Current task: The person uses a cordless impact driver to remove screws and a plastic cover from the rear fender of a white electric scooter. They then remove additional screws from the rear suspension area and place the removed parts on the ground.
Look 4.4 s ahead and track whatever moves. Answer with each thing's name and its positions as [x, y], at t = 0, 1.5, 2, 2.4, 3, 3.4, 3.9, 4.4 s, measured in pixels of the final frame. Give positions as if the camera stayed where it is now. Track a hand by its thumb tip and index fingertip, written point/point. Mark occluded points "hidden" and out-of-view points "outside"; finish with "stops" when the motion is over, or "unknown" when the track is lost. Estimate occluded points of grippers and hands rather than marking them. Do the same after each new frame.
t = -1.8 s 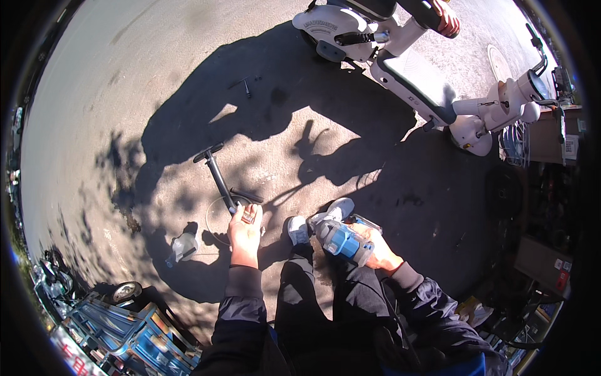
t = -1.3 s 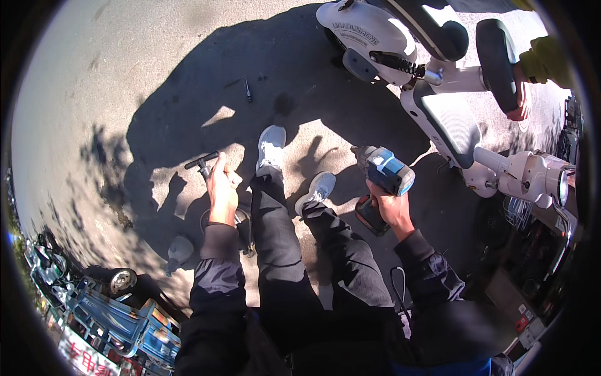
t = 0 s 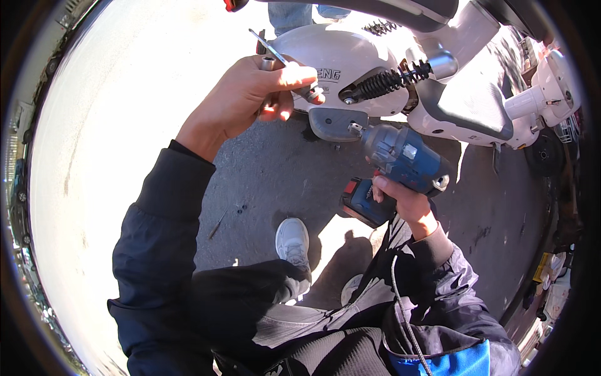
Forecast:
blue cordless impact driver: [402, 167] [417, 163] [407, 129] [402, 108] [375, 77] [375, 78] [398, 92] [430, 133]
long screwdriver bit with adapter: [286, 64] [365, 118] [345, 119] [339, 116] [328, 111] [328, 113] [337, 115] [356, 137]
silver metal socket: [268, 64] hidden [331, 153] [331, 153] [332, 154] [332, 154] [333, 156] [335, 160]
left hand: [303, 76]/[303, 88] [327, 129]/[336, 143] [320, 119]/[325, 127] [321, 120]/[323, 129] [320, 121]/[323, 131] [320, 121]/[324, 131] [315, 123]/[327, 132] [329, 133]/[341, 140]
right hand: [378, 180]/[373, 164] [399, 168]/[400, 157] [392, 145]/[400, 147] [386, 127]/[396, 131] [379, 106]/[400, 107] [380, 107]/[401, 109] [394, 121]/[406, 117] [420, 154]/[422, 147]

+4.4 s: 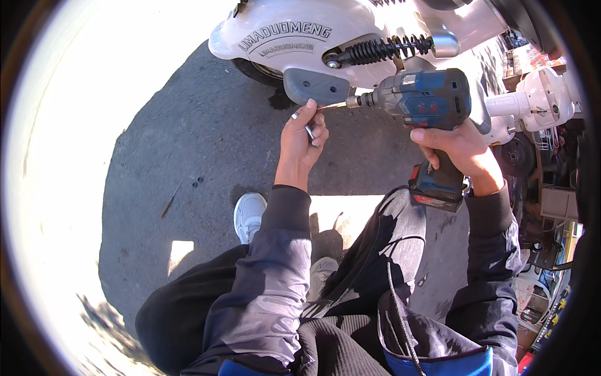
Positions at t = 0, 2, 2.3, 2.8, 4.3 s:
blue cordless impact driver: [427, 111] [417, 71] [411, 59] [407, 61] [422, 81]
long screwdriver bit with adapter: [342, 104] [352, 82] [350, 78] [349, 80] [353, 84]
silver metal socket: [308, 131] [313, 124] [312, 124] [313, 124] [317, 123]
left hand: [304, 101]/[316, 110] [315, 93]/[318, 99] stops
right hand: [415, 132]/[415, 125] [406, 94]/[416, 99] [404, 86]/[422, 98] [403, 89]/[421, 99] [410, 103]/[420, 110]

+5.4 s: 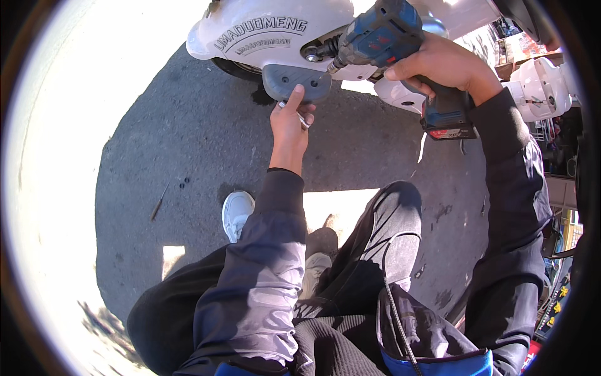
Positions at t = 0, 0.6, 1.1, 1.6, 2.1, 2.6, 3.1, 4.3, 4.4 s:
blue cordless impact driver: [393, 49] [415, 52] [411, 103] [334, 161] [311, 172] [301, 164] [304, 179] [302, 187] [301, 187]
gray plastic footrest cover: [297, 84] [297, 84] [297, 84] [297, 84] [297, 84] [297, 84] [325, 86] [298, 84] [297, 84]
long screwdriver bit with adapter: [328, 71] [333, 69] [345, 98] hidden hidden hidden hidden [291, 140] [292, 140]
silver metal socket: [300, 118] [302, 131] hidden hidden hidden hidden [315, 82] [256, 79] [256, 79]
left hand: [299, 88]/[300, 92] [296, 91]/[304, 102] [316, 80]/[308, 74] [311, 81]/[304, 76] [305, 78]/[301, 72] [304, 75]/[298, 72] [316, 99]/[307, 98] [284, 78]/[264, 91] [285, 78]/[265, 91]
right hand: [391, 76]/[407, 83] [403, 77]/[411, 79] [399, 130]/[405, 124] [341, 180]/[344, 171] [320, 187]/[322, 184] [307, 184]/[312, 184] [306, 194]/[311, 192] [310, 190]/[310, 174] [310, 174]/[312, 161]

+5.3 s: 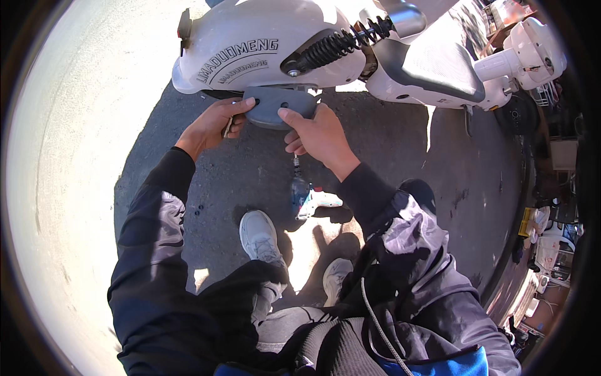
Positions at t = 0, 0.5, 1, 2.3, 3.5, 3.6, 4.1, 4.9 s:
blue cordless impact driver: [308, 198] [308, 198] [308, 198] [327, 177] [383, 72] [383, 72] [378, 62] [366, 53]
gray plastic footrest cover: [279, 106] [258, 117] [343, 137] [357, 134] stops
long screwdriver bit with adapter: [296, 160] [296, 160] [296, 160] hidden [313, 85] [313, 85] [311, 83] [307, 83]
silver metal socket: [227, 127] [220, 147] [256, 159] [249, 138] [251, 138] stops
left hand: [253, 98]/[243, 110] [237, 121]/[232, 130] [266, 164]/[261, 171] [268, 100]/[263, 110] stops
right hand: [283, 113]/[300, 123] [269, 132]/[292, 127] [356, 137]/[359, 141] [331, 198]/[333, 186] [373, 92]/[384, 93] [373, 93]/[385, 92] [371, 83]/[388, 92] [363, 76]/[380, 83]

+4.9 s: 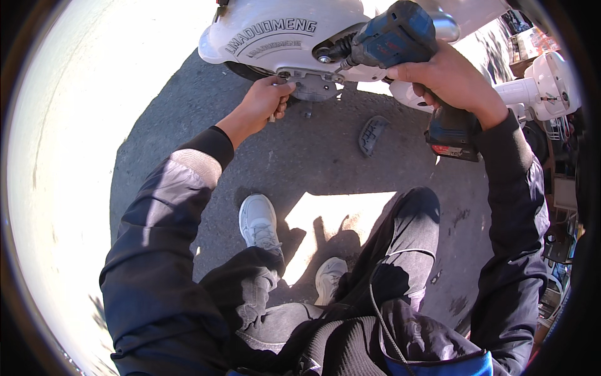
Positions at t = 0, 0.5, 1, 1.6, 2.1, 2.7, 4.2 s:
blue cordless impact driver: [406, 49] [400, 39] [396, 40] [396, 38] [403, 37] stops
long screwdriver bit with adapter: [339, 70] [337, 66] [336, 67] [338, 68] [342, 64] [355, 55] [350, 59]
silver metal socket: [272, 118] [276, 116] [276, 116] [278, 116] [276, 138] [218, 167] [214, 149]
left hand: [295, 83]/[288, 91] [294, 85]/[289, 90] [294, 85]/[289, 91] [295, 86]/[289, 92] [299, 115]/[297, 121] [229, 152]/[237, 149] [218, 163]/[225, 158]
right hand: [396, 72]/[410, 82] [397, 69]/[406, 72] [397, 70]/[409, 75] [398, 66]/[414, 75] [402, 62]/[411, 67] [409, 54]/[414, 55] [405, 56]/[406, 54]

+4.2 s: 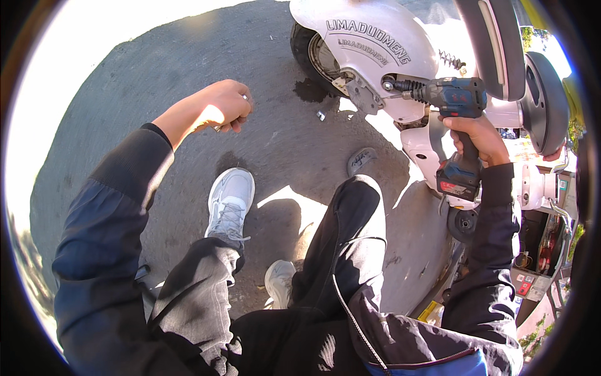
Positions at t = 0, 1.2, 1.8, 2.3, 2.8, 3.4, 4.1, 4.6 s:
blue cordless impact driver: [456, 107] [459, 106] [458, 105] [457, 108] [457, 107] [477, 108] [368, 173] [325, 169]
long screwdriver bit with adapter: [398, 96] [398, 97] [397, 97] [398, 97] [398, 97] [414, 91] [315, 136] [296, 163]
silver metal socket: [244, 98] [241, 102] [244, 101] [245, 102] [246, 101] [271, 95] [227, 120] [176, 141]
left hand: [242, 113]/[247, 113] [241, 116]/[246, 115] [242, 115]/[248, 115] [243, 115]/[247, 116] [246, 114]/[249, 114] [274, 109]/[272, 112] [261, 117]/[254, 119] [193, 129]/[196, 127]
right hand: [448, 121]/[444, 119] [446, 119]/[450, 127] [446, 119]/[449, 123] [446, 120]/[450, 128] [445, 121]/[449, 126] [465, 124]/[468, 123] [353, 185]/[354, 182] [319, 184]/[326, 193]

